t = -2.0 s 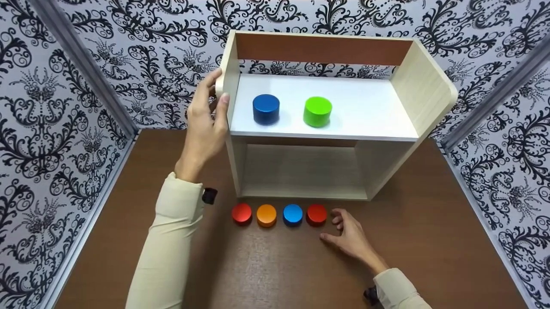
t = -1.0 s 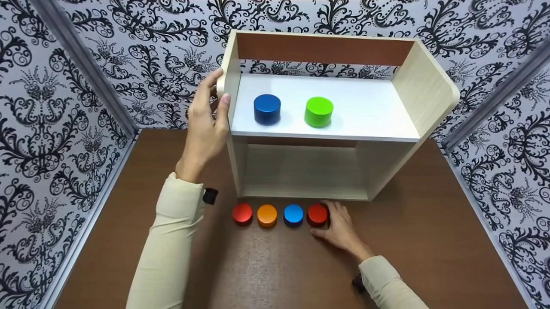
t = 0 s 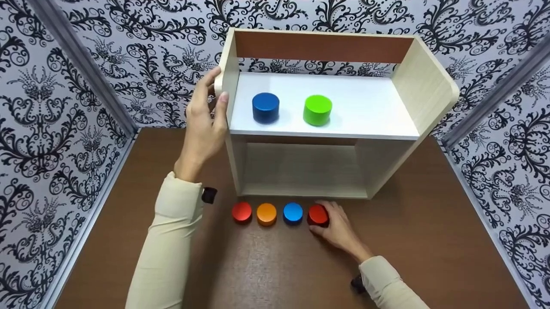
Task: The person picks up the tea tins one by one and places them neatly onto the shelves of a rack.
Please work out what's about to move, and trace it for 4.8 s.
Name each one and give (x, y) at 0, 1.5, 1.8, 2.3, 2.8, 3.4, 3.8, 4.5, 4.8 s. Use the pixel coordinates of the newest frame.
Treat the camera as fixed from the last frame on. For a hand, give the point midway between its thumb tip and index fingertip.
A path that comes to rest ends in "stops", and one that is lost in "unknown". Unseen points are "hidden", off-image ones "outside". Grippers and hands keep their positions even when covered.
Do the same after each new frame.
red round tea tin: (318, 215) (339, 183) (347, 175) (363, 155) (371, 126) (371, 111) stops
right hand: (315, 217) (332, 186) (340, 177) (355, 158) (364, 128) (365, 113) stops

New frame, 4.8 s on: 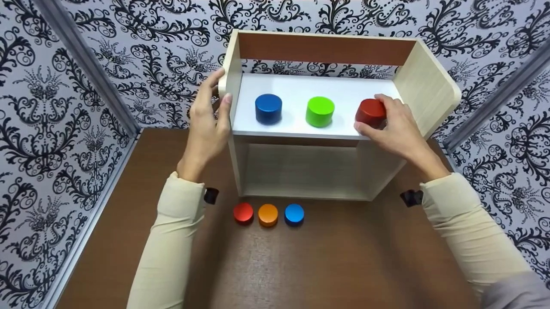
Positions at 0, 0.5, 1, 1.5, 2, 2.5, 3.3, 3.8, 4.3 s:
right hand: (367, 113) (373, 115) (384, 123) (376, 143) (349, 181) (329, 207) (314, 234) (314, 232) (309, 222)

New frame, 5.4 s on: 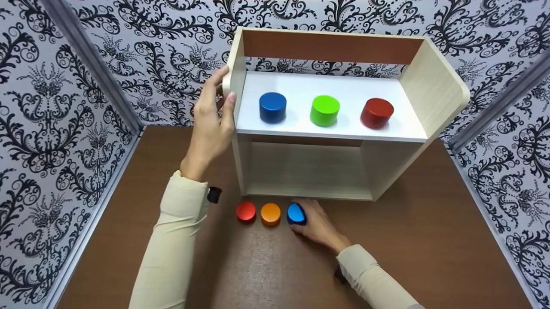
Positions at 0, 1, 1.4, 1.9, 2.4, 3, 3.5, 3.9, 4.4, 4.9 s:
blue round tea tin: (297, 214) (285, 182) (278, 181) stops
right hand: (293, 215) (283, 185) (275, 184) (274, 183) (276, 183) (291, 185) (292, 207) (283, 222) (277, 218) (270, 216)

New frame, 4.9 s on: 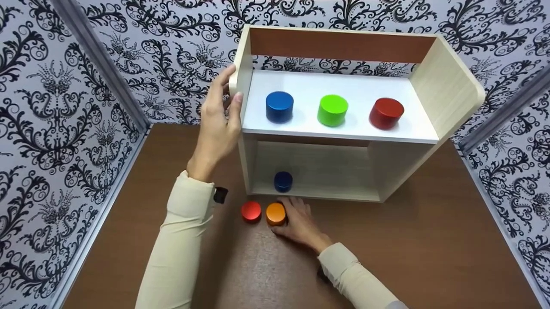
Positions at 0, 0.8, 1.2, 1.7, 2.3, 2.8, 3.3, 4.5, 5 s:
orange round tea tin: (276, 214) (278, 213) (294, 206) (307, 192) (308, 184) stops
right hand: (276, 216) (276, 216) (291, 209) (303, 194) (304, 187) (308, 186) (309, 184) (315, 187) (313, 186)

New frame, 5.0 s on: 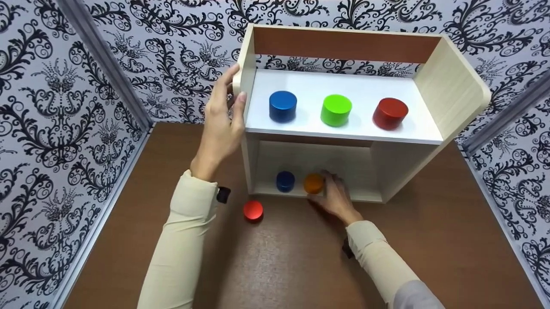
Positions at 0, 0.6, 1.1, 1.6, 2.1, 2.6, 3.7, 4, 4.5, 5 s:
red round tea tin: (253, 211) (253, 211) (253, 211) (253, 211) (253, 211) (253, 211) (253, 211) (252, 211) (254, 213) (271, 215)
right hand: (315, 186) (314, 185) (319, 186) (318, 198) (290, 220) (271, 223) (253, 211) (250, 212) (252, 216) (267, 216)

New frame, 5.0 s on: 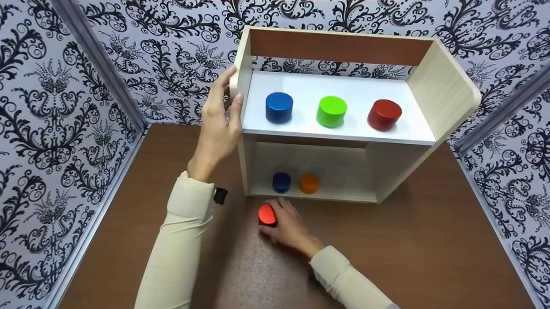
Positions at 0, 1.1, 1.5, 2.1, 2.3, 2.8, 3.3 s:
red round tea tin: (267, 215) (329, 207) (340, 195) (339, 184) stops
right hand: (264, 217) (324, 208) (338, 198) (338, 187) stops

